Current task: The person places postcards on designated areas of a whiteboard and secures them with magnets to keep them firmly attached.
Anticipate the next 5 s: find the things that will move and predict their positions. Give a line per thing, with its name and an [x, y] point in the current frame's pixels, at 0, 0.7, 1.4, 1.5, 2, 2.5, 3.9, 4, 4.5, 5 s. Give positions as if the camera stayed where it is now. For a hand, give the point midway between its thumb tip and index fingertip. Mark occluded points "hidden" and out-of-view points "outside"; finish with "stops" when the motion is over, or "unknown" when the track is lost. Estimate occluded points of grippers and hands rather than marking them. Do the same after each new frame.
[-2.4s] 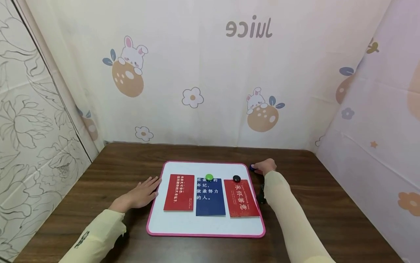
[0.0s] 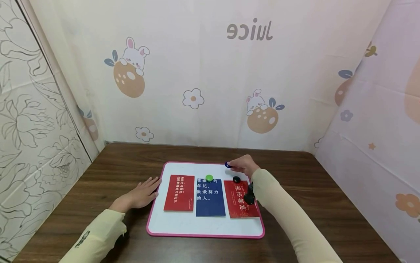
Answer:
blue round magnet: [228, 164] [221, 165] [215, 165] [214, 165] [209, 165] [206, 167] [189, 172] [188, 172] [184, 172] [182, 173]
right hand: [236, 163] [229, 163] [223, 163] [222, 163] [216, 164] [213, 165] [196, 170] [195, 171] [191, 170] [190, 170]

